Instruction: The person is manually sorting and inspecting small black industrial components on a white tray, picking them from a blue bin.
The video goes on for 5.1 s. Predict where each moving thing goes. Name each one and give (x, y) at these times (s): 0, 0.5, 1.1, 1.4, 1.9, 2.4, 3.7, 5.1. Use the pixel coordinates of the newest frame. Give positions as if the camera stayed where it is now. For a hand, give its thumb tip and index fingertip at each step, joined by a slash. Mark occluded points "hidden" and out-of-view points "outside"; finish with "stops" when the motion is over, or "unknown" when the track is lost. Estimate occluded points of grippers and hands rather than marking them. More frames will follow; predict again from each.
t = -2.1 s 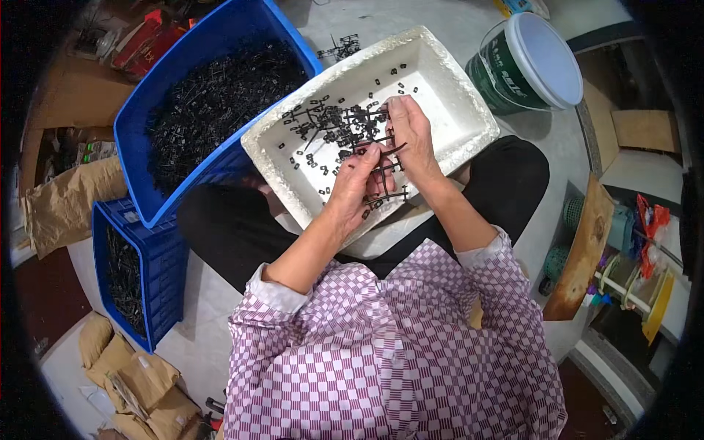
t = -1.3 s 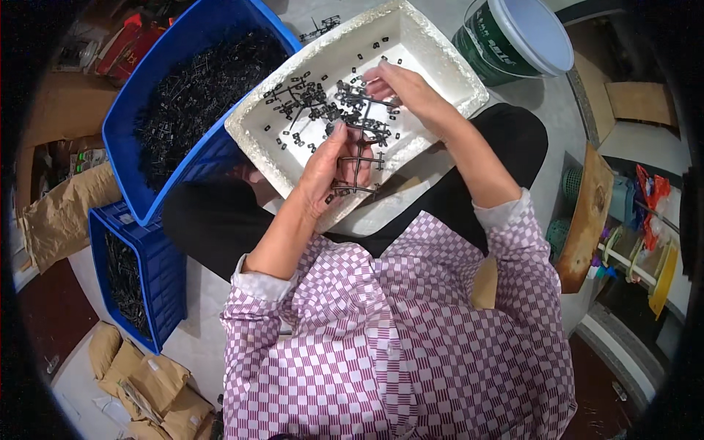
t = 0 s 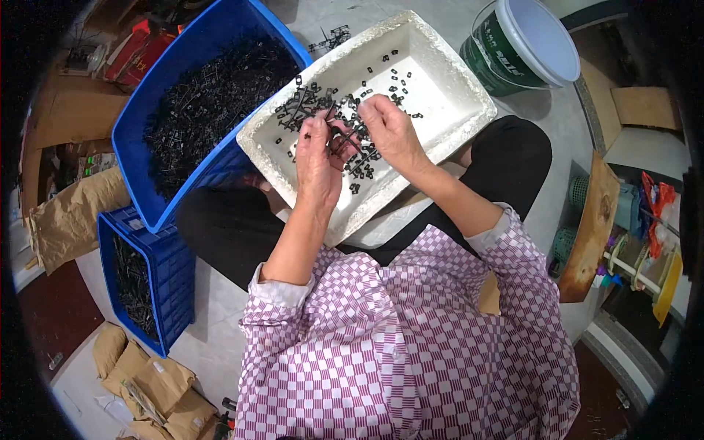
black plastic sprue bunch: (339, 131) (352, 133) (362, 162) (369, 161) (361, 171) (378, 172) (336, 144) (319, 132)
left hand: (317, 117)/(331, 115) (333, 114)/(346, 116) (346, 132)/(358, 136) (363, 137)/(373, 143) (356, 140)/(364, 149) (378, 144)/(381, 152) (327, 123)/(335, 130) (302, 116)/(307, 121)
right hand: (360, 110)/(360, 115) (362, 106)/(362, 114) (383, 81)/(367, 101) (368, 91)/(366, 99) (380, 84)/(376, 98) (397, 77)/(392, 88) (360, 111)/(360, 126) (339, 148)/(340, 150)

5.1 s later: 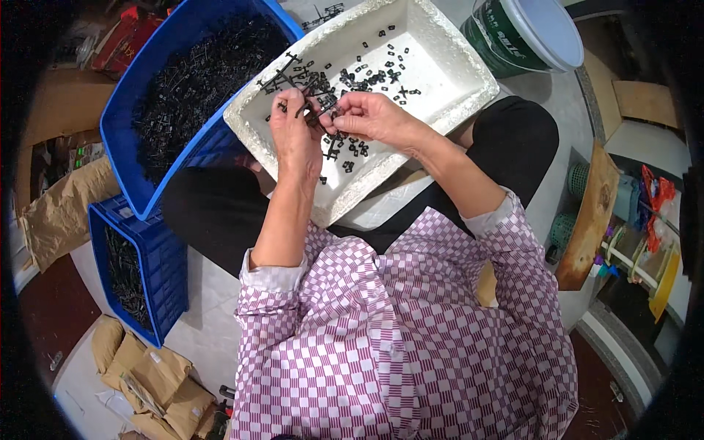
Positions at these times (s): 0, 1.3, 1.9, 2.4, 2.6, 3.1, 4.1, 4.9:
black plastic sprue bunch: (310, 106) (299, 84) outside hidden hidden hidden hidden hidden
black plastic sprue bunch: hidden hidden hidden hidden hidden (190, 149) (129, 127) (332, 56)
left hand: (292, 88)/(298, 95) (278, 75)/(289, 77) outside (187, 55)/(191, 53) (147, 131)/(149, 131) (193, 159)/(192, 148) (113, 128)/(116, 122) (296, 79)/(283, 68)
right hand: (332, 122)/(332, 124) (349, 104)/(348, 107) (363, 125)/(359, 126) (379, 135)/(375, 132) (373, 136)/(365, 129) (372, 138)/(362, 128) (369, 140)/(363, 129) (372, 70)/(361, 66)

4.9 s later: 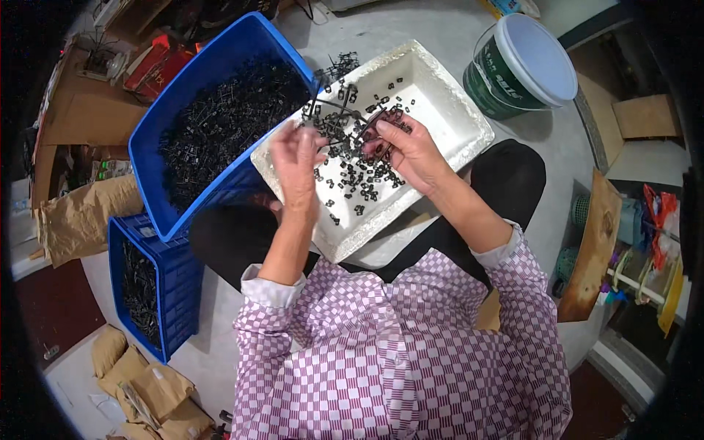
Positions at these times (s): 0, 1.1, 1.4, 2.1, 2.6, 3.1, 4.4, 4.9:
black plastic sprue bunch: (348, 113) (346, 151) (347, 153) (370, 180) (368, 196) (371, 190) (362, 169) (355, 156)
left hand: (317, 133)/(306, 121) (326, 135)/(345, 140) (331, 139)/(346, 145) (363, 155)/(368, 163) (364, 161)/(368, 173) (375, 160)/(375, 171) (362, 148)/(362, 153) (348, 142)/(347, 145)
right hand: (380, 127)/(372, 122) (367, 133)/(364, 143) (364, 138)/(361, 149) (365, 124)/(367, 127) (409, 96)/(405, 103) (375, 128)/(373, 136) (382, 122)/(384, 125) (359, 153)/(360, 154)

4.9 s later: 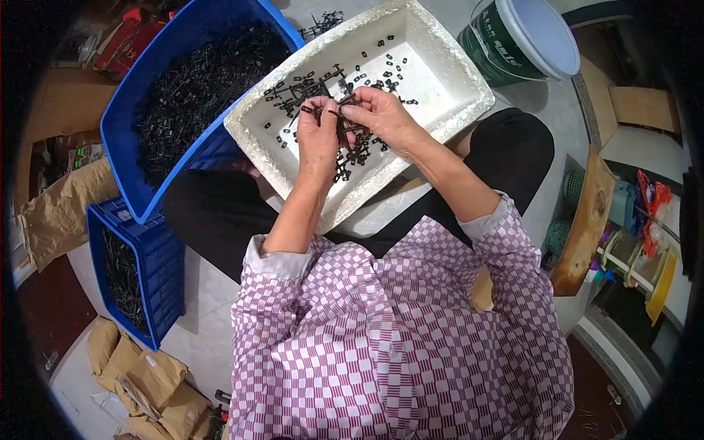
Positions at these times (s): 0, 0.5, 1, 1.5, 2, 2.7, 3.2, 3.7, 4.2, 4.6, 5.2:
black plastic sprue bunch: (340, 115) (321, 110) (316, 109) (327, 93) (344, 92) (302, 97) (303, 98) (362, 99) (317, 97) (336, 107) (341, 110)
left hand: (332, 101)/(331, 105) (316, 93)/(318, 99) (307, 93)/(309, 97) (338, 105)/(335, 106) (358, 116)/(352, 114) (310, 93)/(303, 94) (314, 108)/(306, 106) (324, 113)/(333, 111) (301, 87)/(312, 87) (322, 92)/(334, 99) (330, 91)/(343, 102)
right hand: (345, 112)/(346, 114) (355, 95)/(355, 100) (341, 127)/(339, 127) (350, 118)/(351, 117) (350, 100)/(354, 95) (343, 114)/(342, 113) (370, 96)/(371, 93) (383, 86)/(374, 84) (353, 102)/(350, 100) (374, 73)/(351, 100) (362, 83)/(356, 98)

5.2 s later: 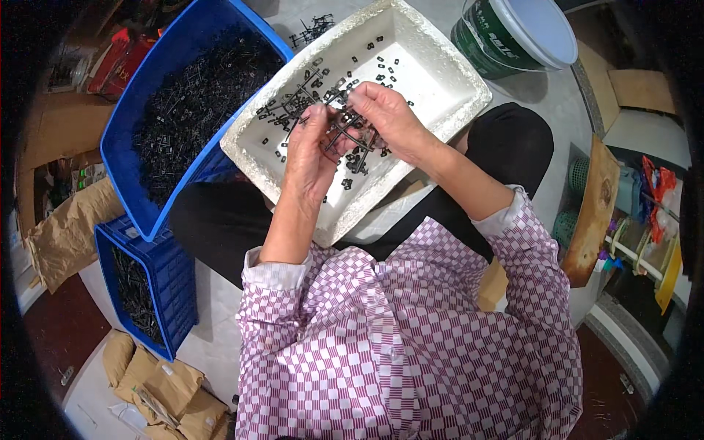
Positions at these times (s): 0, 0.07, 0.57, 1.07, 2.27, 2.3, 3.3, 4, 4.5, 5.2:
black plastic sprue bunch: (333, 122) (335, 123) (342, 117) (347, 147) (372, 168) (372, 168) (348, 148) (344, 126) (310, 124) (371, 131)
left hand: (320, 104)/(334, 113) (318, 105)/(333, 113) (334, 111)/(340, 129) (327, 123)/(338, 138) (372, 139)/(366, 156) (374, 140)/(368, 157) (344, 120)/(350, 139) (345, 116)/(342, 133) (297, 108)/(308, 119) (364, 135)/(354, 132)
right hand: (352, 93)/(348, 108) (350, 97)/(348, 111) (355, 88)/(356, 99) (367, 76)/(347, 99) (369, 76)/(366, 90) (376, 70)/(371, 84) (359, 90)/(354, 95) (347, 112)/(347, 121) (336, 131)/(334, 134) (359, 99)/(356, 102)

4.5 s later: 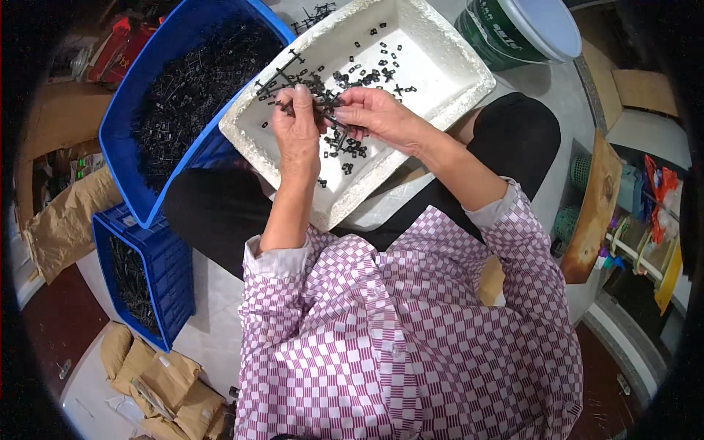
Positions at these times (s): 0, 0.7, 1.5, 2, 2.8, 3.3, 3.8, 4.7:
black plastic sprue bunch: (312, 102) (374, 113) (286, 85) outside outside outside outside hidden
black plastic sprue with small clips: (297, 91) (297, 91) (297, 91) (297, 91) (314, 74) (318, 79) (312, 112) (313, 101)
left hand: (299, 88)/(309, 100) (367, 116)/(357, 113) (316, 102)/(309, 103) outside (306, 98)/(298, 95) (297, 97)/(300, 98) (316, 96)/(327, 98) (311, 90)/(324, 91)
right hand: (338, 112)/(336, 116) (363, 82)/(359, 85) (349, 119)/(351, 116) (347, 136)/(346, 129) (323, 108)/(325, 92) (341, 77)/(335, 78) (348, 107)/(343, 107) (345, 82)/(340, 94)

